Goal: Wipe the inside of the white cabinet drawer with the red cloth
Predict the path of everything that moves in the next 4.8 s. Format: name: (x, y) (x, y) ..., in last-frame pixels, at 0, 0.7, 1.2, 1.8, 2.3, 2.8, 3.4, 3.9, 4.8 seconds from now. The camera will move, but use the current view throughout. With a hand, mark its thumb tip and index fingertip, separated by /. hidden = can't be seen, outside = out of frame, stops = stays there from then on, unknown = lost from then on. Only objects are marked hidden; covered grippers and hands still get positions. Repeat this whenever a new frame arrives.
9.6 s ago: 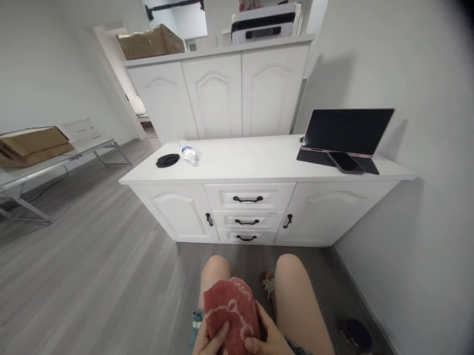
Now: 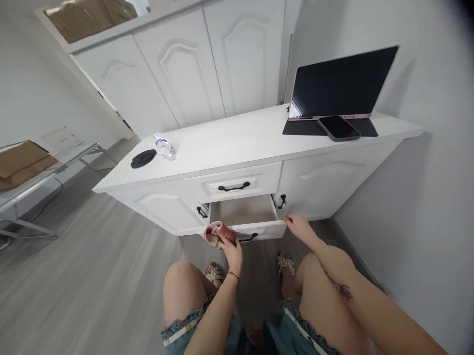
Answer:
red patterned cloth: (220, 234) (266, 232) (270, 237) (240, 239) (216, 241) (221, 237) (248, 235) (266, 231) (226, 229)
left hand: (233, 238)/(216, 231) (270, 251)/(276, 232) (269, 249)/(278, 239) unknown

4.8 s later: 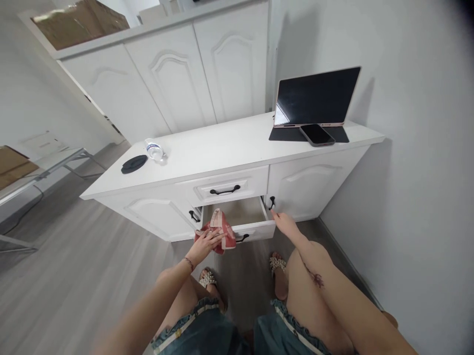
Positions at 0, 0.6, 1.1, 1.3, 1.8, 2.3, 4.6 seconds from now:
red patterned cloth: (218, 232) (190, 240) (176, 241) (168, 235) (173, 238) (178, 237) (228, 322)
white drawer with black handle: (236, 234) (231, 234) (231, 233) (231, 233) (231, 221) (230, 212) (199, 233)
left hand: (214, 244)/(225, 239) (185, 247)/(196, 236) (178, 248)/(176, 240) (172, 245)/(168, 234) (171, 238)/(171, 231) (173, 236)/(177, 229) (206, 305)/(213, 278)
right hand: (271, 211)/(272, 223) (259, 219)/(258, 215) (237, 245)/(234, 240) (236, 241)/(236, 244) (236, 229)/(235, 229) (234, 218)/(232, 218) (257, 265)/(235, 276)

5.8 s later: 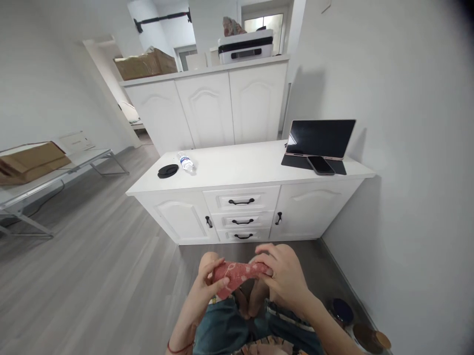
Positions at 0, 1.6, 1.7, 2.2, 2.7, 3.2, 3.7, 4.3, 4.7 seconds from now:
red patterned cloth: (237, 275) (209, 276) (209, 275) (196, 244) (218, 205) (252, 218) (251, 217) (259, 212) (258, 202)
white drawer with black handle: (241, 199) (243, 214) (244, 218) (246, 233) (246, 236) stops
left hand: (231, 282)/(225, 259) (201, 273)/(203, 269) (199, 274)/(201, 269) (184, 236)/(184, 227) (223, 200)/(222, 198) (259, 209)/(255, 214) (257, 229)/(259, 219) (271, 219)/(268, 210) (269, 204)/(265, 196)
right hand: (259, 270)/(256, 269) (242, 220)/(243, 222) (243, 225)/(243, 227) (245, 244)/(244, 245) (245, 248)/(245, 249) (246, 248)/(246, 249) (247, 248)/(245, 248) (246, 251)/(244, 249) (246, 252)/(243, 250)

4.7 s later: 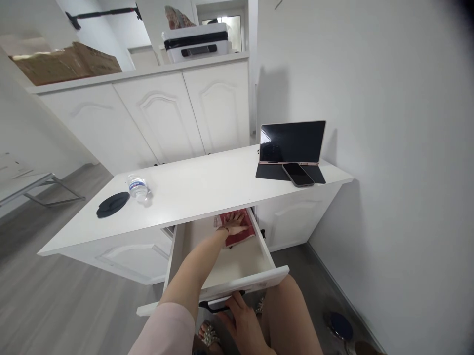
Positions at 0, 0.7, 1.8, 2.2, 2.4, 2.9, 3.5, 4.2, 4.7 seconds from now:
red patterned cloth: (236, 226) (222, 229) (200, 259) (201, 264) (201, 261) (217, 260) (240, 252) (241, 236) (237, 228)
left hand: (249, 227)/(243, 216) (235, 231)/(229, 216) (210, 273)/(209, 247) (205, 284)/(212, 261) (196, 283)/(212, 268) (206, 282)/(227, 274) (234, 277)/(252, 262) (243, 255)/(252, 234) (236, 240)/(248, 224)

